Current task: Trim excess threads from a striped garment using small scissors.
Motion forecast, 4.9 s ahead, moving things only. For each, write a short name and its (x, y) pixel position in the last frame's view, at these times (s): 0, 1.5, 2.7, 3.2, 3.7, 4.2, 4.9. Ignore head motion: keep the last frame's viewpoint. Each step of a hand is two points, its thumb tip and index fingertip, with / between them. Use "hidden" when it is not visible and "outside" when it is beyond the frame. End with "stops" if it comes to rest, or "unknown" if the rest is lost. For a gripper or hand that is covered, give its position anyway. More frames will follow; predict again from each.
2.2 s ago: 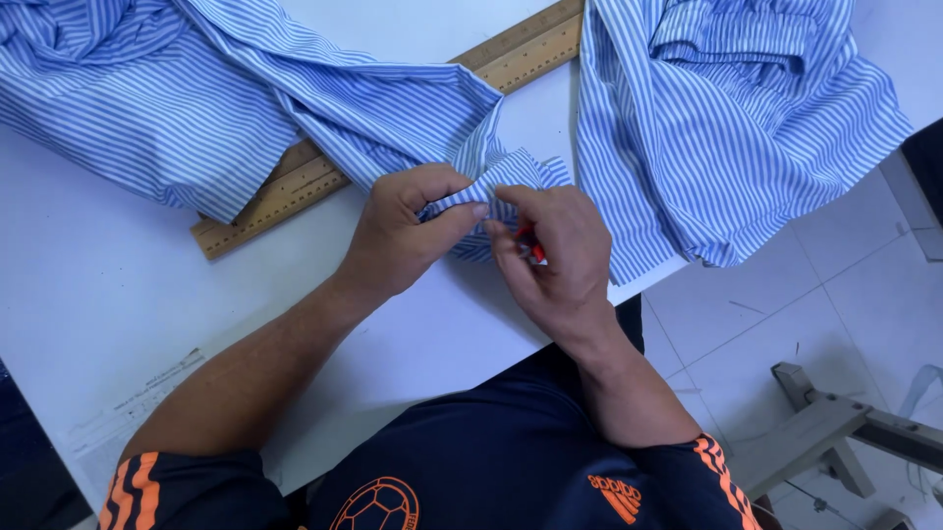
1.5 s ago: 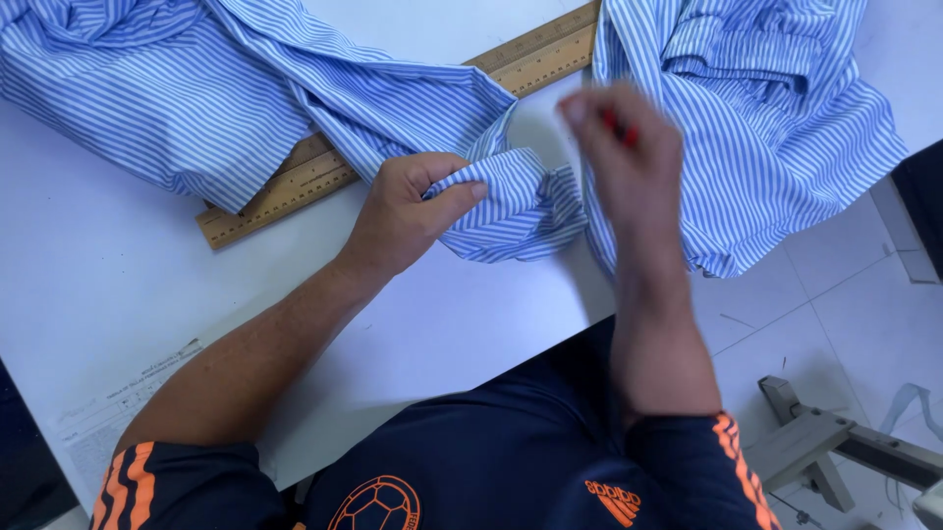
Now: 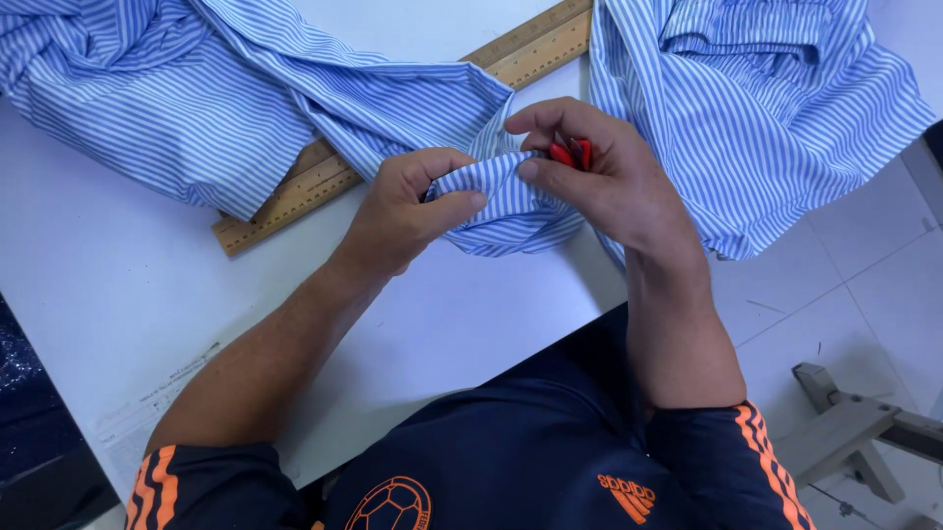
small red scissors: (570, 153) (522, 212) (530, 213) (529, 213) (528, 211) (527, 206) (533, 211)
right hand: (518, 168)/(508, 129) (500, 213)/(501, 192) (507, 212)/(505, 189) (507, 213)/(507, 187) (508, 212)/(506, 187) (499, 209)/(505, 179) (508, 213)/(509, 181)

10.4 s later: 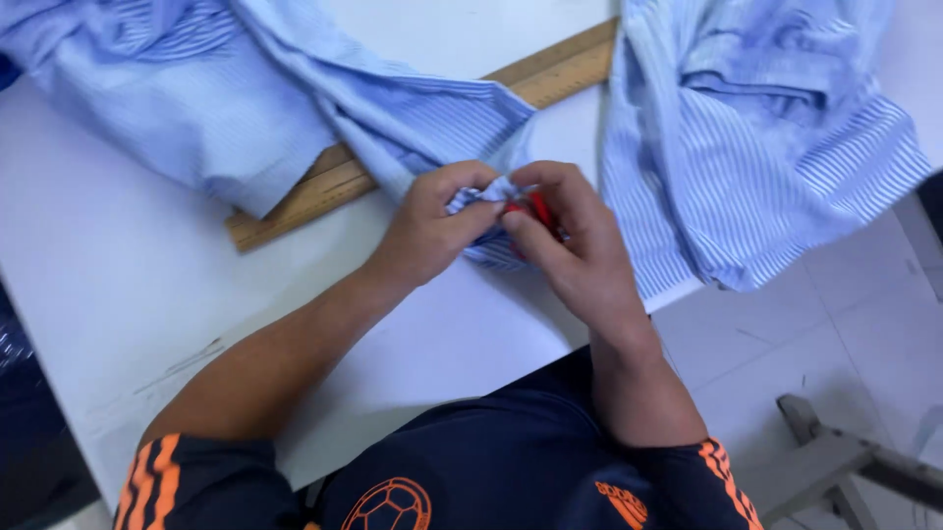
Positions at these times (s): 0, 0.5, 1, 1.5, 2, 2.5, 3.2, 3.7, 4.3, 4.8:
small red scissors: (533, 215) (524, 243) (548, 210) (560, 195) (566, 178) (529, 228) (530, 229) (532, 228) (536, 225) (542, 221)
blue and white striped garment: (368, 113) (337, 123) (335, 135) (348, 126) (370, 119) (358, 123) stops
left hand: (503, 205)/(508, 198) (493, 212)/(491, 190) (488, 211)/(495, 210) (495, 220)/(495, 205) (504, 216)/(489, 231) (488, 204)/(486, 209) (484, 207)/(486, 209) (488, 206)/(490, 209) (492, 208)/(493, 217) (492, 208)/(492, 217)
right hand: (504, 218)/(513, 179) (509, 231)/(504, 186) (524, 211)/(536, 160) (532, 197)/(548, 158) (540, 178)/(545, 141) (506, 226)/(509, 200) (510, 226)/(512, 197) (509, 228)/(518, 193) (511, 223)/(520, 178) (513, 222)/(524, 173)

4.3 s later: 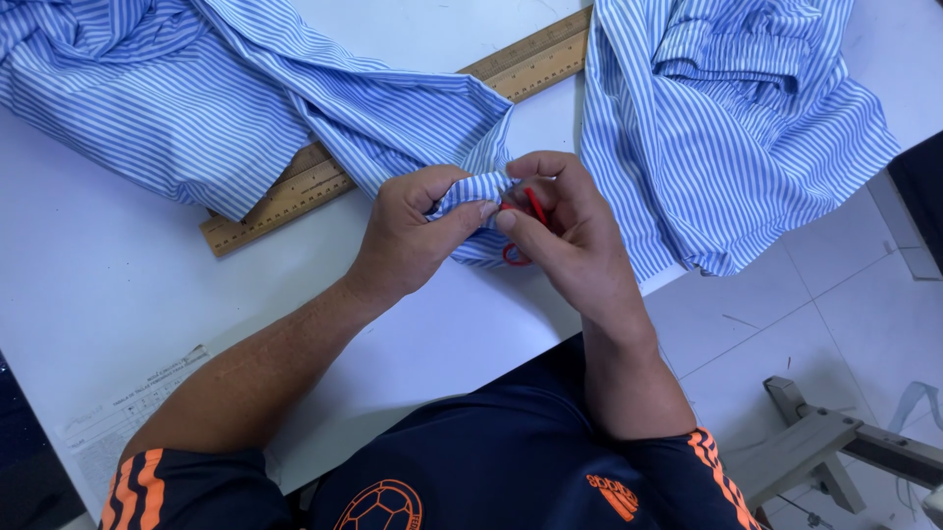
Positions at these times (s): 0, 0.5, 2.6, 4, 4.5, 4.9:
small red scissors: (528, 215) (533, 211) (553, 19) (512, 213) stops
left hand: (483, 199)/(484, 208) (482, 199)/(483, 208) (462, 183)/(443, 206) (469, 190)/(474, 188) (470, 191)/(473, 194) (474, 192)/(474, 203)
right hand: (502, 213)/(510, 168) (504, 212)/(514, 163) (540, 6)/(559, 35) (495, 212)/(493, 184) (495, 208)/(493, 186) (492, 208)/(502, 178)

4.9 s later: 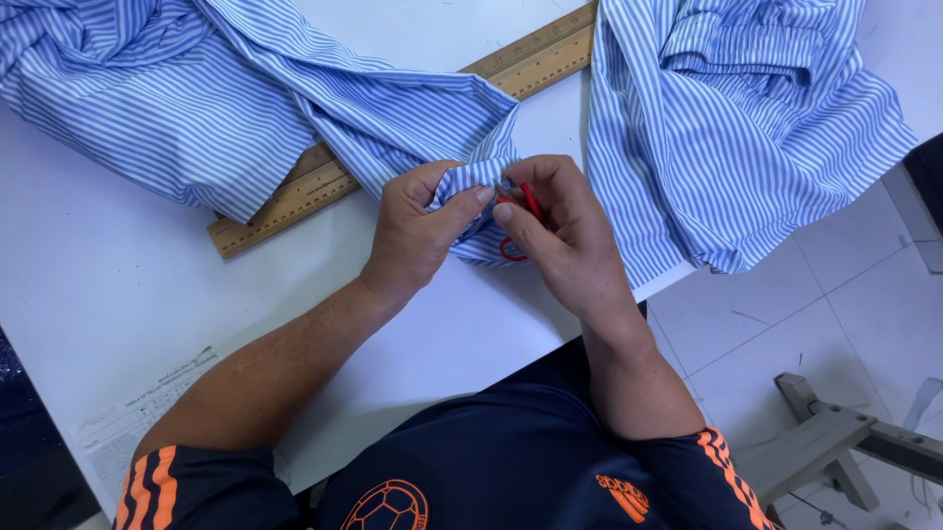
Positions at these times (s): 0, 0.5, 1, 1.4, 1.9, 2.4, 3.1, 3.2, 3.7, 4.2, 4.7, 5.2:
small red scissors: (522, 211) (541, 236) (564, 161) (566, 177) (528, 219) (529, 218) (535, 224) (532, 213) (565, 182) (575, 160) (535, 218) (535, 219)
left hand: (480, 189)/(480, 199) (490, 192)/(491, 201) (499, 205)/(479, 218) (491, 195)/(487, 201) (486, 196)/(486, 195) (481, 198)/(483, 191) (483, 198)/(483, 188) (484, 200)/(485, 189) (495, 203)/(497, 194) (498, 202)/(498, 201) stops
right hand: (499, 204)/(509, 174) (522, 204)/(525, 149) (533, 171)/(542, 115) (539, 182)/(547, 151) (508, 222)/(508, 195) (510, 219)/(512, 194) (504, 216)/(513, 185) (502, 216)/(512, 186) (529, 186)/(544, 128) (547, 159)/(558, 121) (514, 221)/(516, 198) (514, 219)/(519, 191)

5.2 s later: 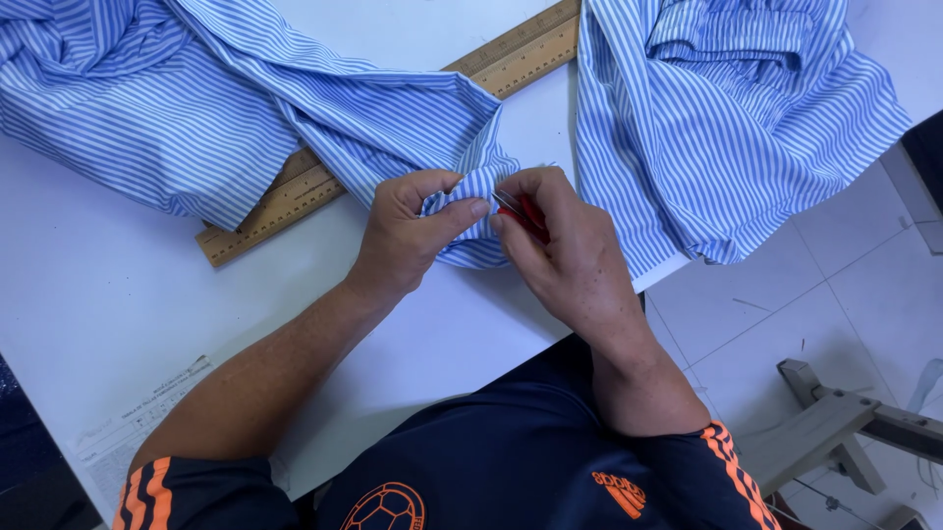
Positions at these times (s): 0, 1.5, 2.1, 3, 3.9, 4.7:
small red scissors: (522, 216) (531, 206) (554, 194) (541, 206) (522, 219) (505, 222)
left hand: (484, 199)/(487, 203) (489, 200)/(479, 215) (485, 202)/(482, 211) (482, 204)/(452, 229) (470, 201)/(469, 216) (472, 210)/(469, 224)
right hand: (500, 218)/(504, 189) (507, 211)/(511, 177) (514, 201)/(527, 132) (523, 208)/(517, 175) (501, 220)/(502, 187) (499, 225)/(491, 161)

